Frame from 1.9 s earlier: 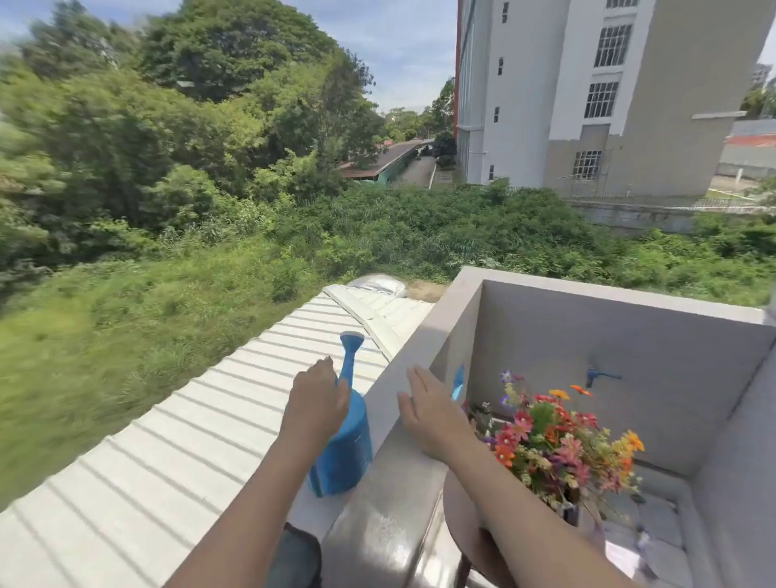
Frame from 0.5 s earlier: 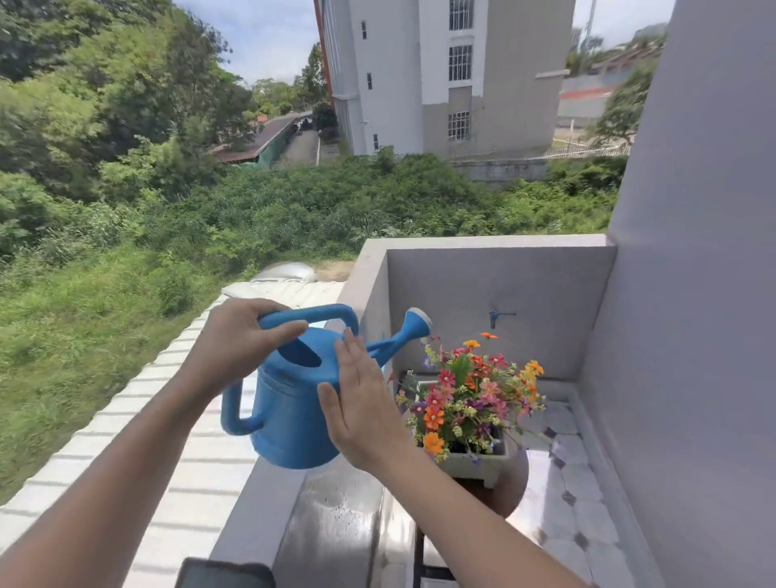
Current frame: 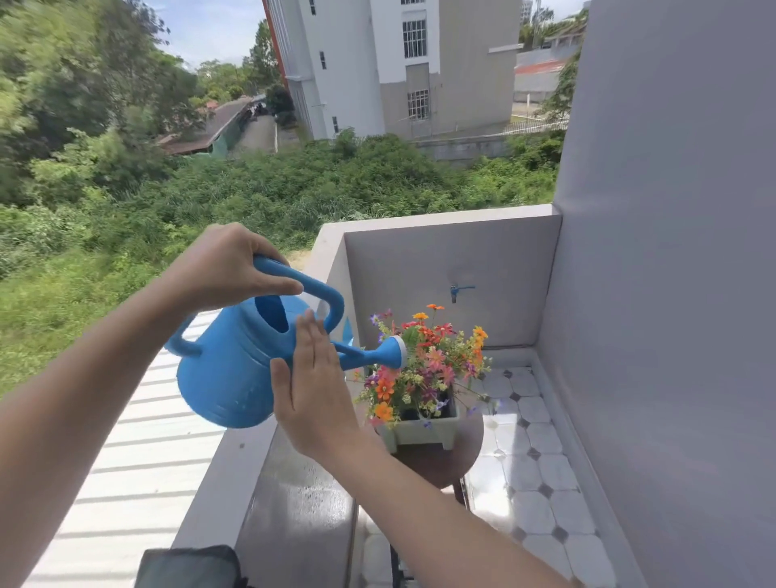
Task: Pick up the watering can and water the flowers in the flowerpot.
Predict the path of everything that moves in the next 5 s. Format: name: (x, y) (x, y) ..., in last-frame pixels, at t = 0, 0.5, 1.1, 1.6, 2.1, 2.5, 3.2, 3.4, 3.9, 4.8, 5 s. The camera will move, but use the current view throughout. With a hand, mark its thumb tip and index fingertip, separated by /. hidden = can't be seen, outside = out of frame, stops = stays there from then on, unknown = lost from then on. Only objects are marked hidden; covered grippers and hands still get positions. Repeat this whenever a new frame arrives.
blue watering can: (245, 361) (209, 340) (218, 374) (179, 386) (218, 352) (211, 359) (218, 321) (244, 309) (234, 289) (226, 292) (234, 300)
left hand: (306, 285)/(292, 278) (287, 269)/(274, 258) (300, 287)/(288, 281) (286, 300)/(273, 291) (307, 263)/(292, 257) (312, 278)/(299, 270) (315, 251)/(301, 245) (329, 238)/(313, 232) (311, 223)/(291, 215) (325, 233)/(314, 225) (333, 238)/(322, 230)
right hand: (274, 355)/(302, 313) (245, 341)/(275, 303) (262, 366)/(287, 322) (237, 382)/(263, 335) (270, 340)/(289, 300) (263, 351)/(285, 310) (270, 315)/(288, 281) (289, 301)/(305, 269) (281, 279)/(293, 255) (276, 291)/(295, 262) (282, 297)/(303, 265)

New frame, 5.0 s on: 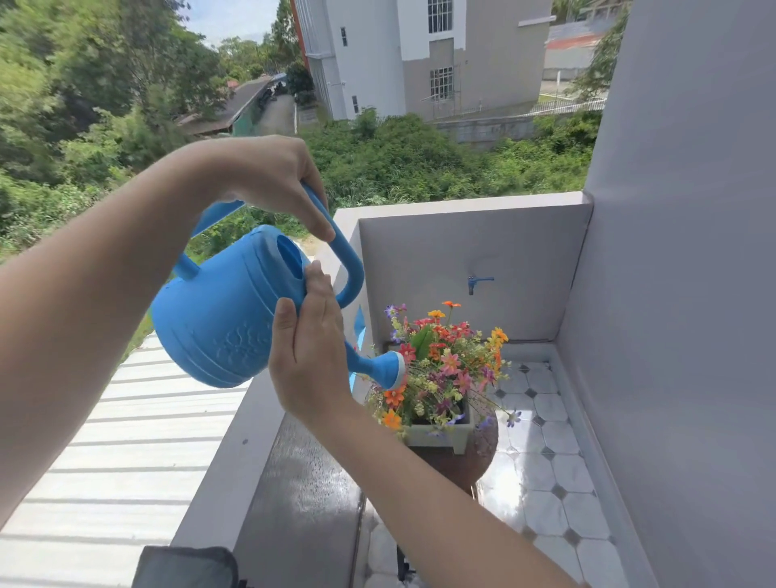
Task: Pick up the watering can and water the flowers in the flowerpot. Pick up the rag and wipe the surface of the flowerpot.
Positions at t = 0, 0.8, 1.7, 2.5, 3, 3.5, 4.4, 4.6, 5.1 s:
blue watering can: (230, 307) (233, 314) (261, 307) (271, 375) (248, 406) (246, 405) (239, 400) stops
dark gray rag: (186, 570) (186, 570) (186, 570) (186, 570) (186, 570) (186, 570) (186, 570) outside outside
left hand: (342, 236)/(331, 227) (347, 238)/(331, 230) (346, 217)/(330, 212) (262, 275)/(253, 278) (194, 359)/(191, 369) (207, 392)/(202, 401) (153, 528)/(140, 547) (173, 550)/(160, 580) (178, 519)/(165, 548)
right hand: (286, 300)/(310, 263) (294, 302)/(315, 267) (316, 283)/(330, 251) (284, 325)/(300, 295) (245, 367)/(258, 345) (250, 386)/(260, 361) (212, 542)/(243, 518) (197, 564)/(226, 531) (212, 526)/(221, 542)

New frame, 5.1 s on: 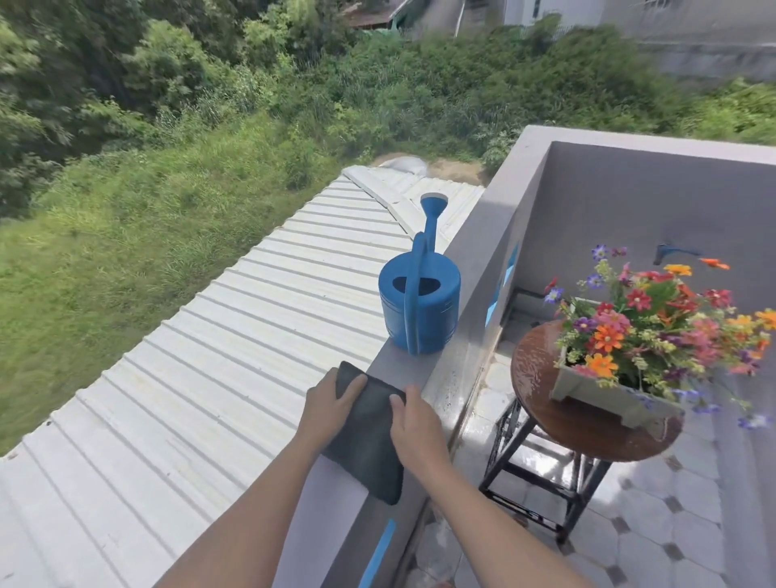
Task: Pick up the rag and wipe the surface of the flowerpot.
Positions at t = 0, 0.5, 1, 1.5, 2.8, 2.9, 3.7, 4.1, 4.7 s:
dark gray rag: (367, 433) (569, 444) (607, 403) (605, 354) (638, 305) (637, 298) (655, 343) (676, 348) (655, 279)
pale green flowerpot with colorful flowers: (640, 347) (640, 347) (640, 347) (636, 325) (662, 295) (663, 294) (663, 292) (666, 287) (671, 290)
left hand: (364, 375)/(349, 393) (541, 432)/(541, 416) (533, 396)/(536, 395) (544, 352)/(545, 350) (590, 340)/(610, 320) (591, 335)/(604, 311) (614, 370)/(644, 361) (636, 370)/(669, 364) (601, 313)/(607, 288)
right hand: (396, 392)/(399, 407) (571, 405)/(563, 413) (648, 426)/(656, 397) (645, 396)/(646, 402) (669, 307)/(676, 322) (670, 308)/(676, 321) (670, 304)/(676, 317) (670, 301)/(677, 314) (678, 301)/(683, 316)

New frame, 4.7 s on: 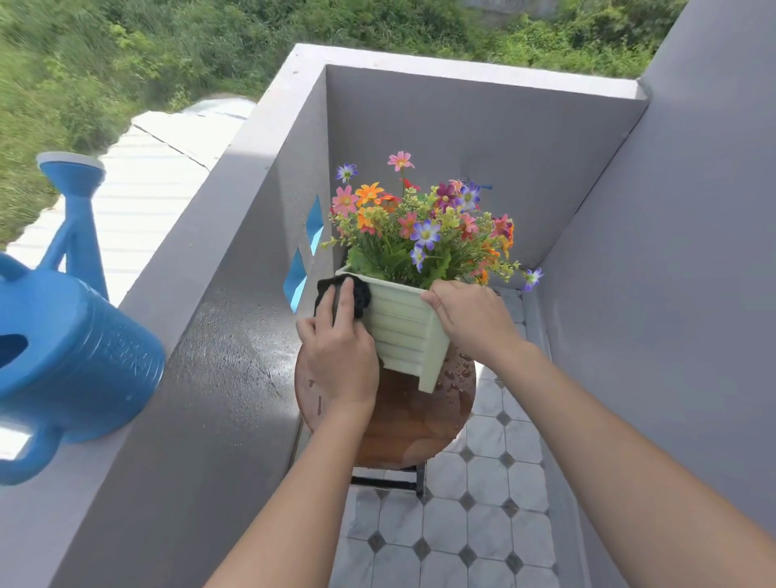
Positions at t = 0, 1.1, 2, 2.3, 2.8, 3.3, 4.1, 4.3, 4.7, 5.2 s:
dark gray rag: (344, 297) (341, 338) (348, 351) (389, 346) (381, 326) (394, 343) (348, 323) (327, 346) (345, 304) (337, 329)
pale green flowerpot with colorful flowers: (412, 278) (415, 289) (410, 297) (428, 303) (433, 315) (438, 328) (421, 324) (414, 323) (418, 320) (423, 326)
left hand: (349, 317)/(354, 280) (333, 322)/(342, 301) (356, 312)/(342, 323) (377, 305)/(376, 332) (381, 343)/(386, 306) (395, 360)/(402, 328) (345, 331)/(345, 307) (321, 351)/(326, 342) (339, 311)/(342, 295) (361, 304)/(347, 310)
right hand: (425, 287)/(438, 300) (437, 308)/(449, 321) (405, 326)/(413, 315) (438, 320)/(441, 335) (462, 333)/(458, 351) (463, 347)/(465, 365) (442, 340)/(452, 361) (437, 340)/(447, 360) (435, 339)/(446, 357) (455, 349)/(459, 361)

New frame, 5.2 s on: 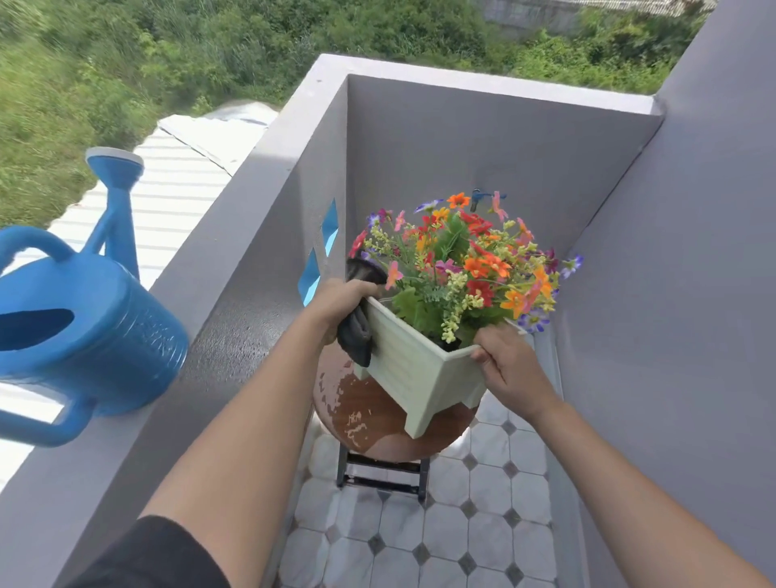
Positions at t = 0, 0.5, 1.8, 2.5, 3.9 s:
dark gray rag: (356, 318) (376, 333) (410, 357) (428, 344) (405, 342)
pale green flowerpot with colorful flowers: (443, 315) (444, 312) (468, 312) (493, 303) (475, 309)
left hand: (381, 293)/(366, 299) (379, 310)/(369, 322) (400, 308)/(413, 336) (429, 329)/(434, 354) (404, 330)/(410, 362)
right hand: (475, 337)/(478, 352) (490, 385)/(485, 347) (466, 348)/(460, 354) (500, 331)/(490, 342) (496, 334)/(484, 343)

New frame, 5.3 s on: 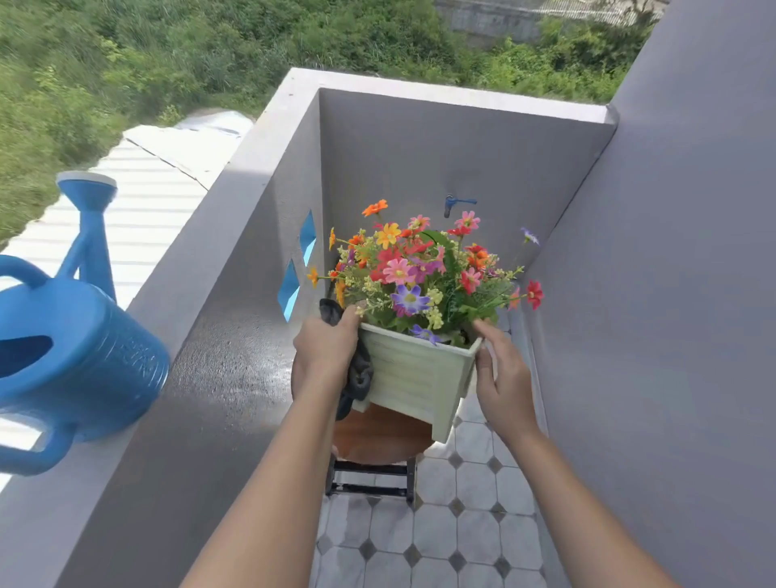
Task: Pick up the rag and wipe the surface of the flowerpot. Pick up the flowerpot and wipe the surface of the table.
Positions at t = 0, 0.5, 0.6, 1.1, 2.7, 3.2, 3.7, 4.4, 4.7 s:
dark gray rag: (352, 361) (375, 357) (382, 351) (432, 316) (395, 395) (423, 362) (366, 317) (332, 421) (371, 441)
pale green flowerpot with colorful flowers: (415, 321) (429, 317) (436, 309) (480, 262) (569, 256) (559, 270) (561, 274) (563, 261) (579, 269)
left hand: (353, 306)/(341, 333) (376, 298)/(365, 331) (380, 289)/(373, 322) (467, 338)/(460, 290) (438, 425)/(414, 400) (462, 372)/(462, 346) (392, 308)/(375, 290) (358, 412)/(334, 403) (419, 448)/(389, 428)
right hand: (484, 341)/(470, 321) (480, 355)/(470, 356) (487, 356)/(476, 354) (509, 317)/(487, 313) (560, 325)/(560, 314) (543, 339)/(547, 329) (546, 345)/(548, 332) (551, 338)/(549, 322) (573, 344)/(569, 330)

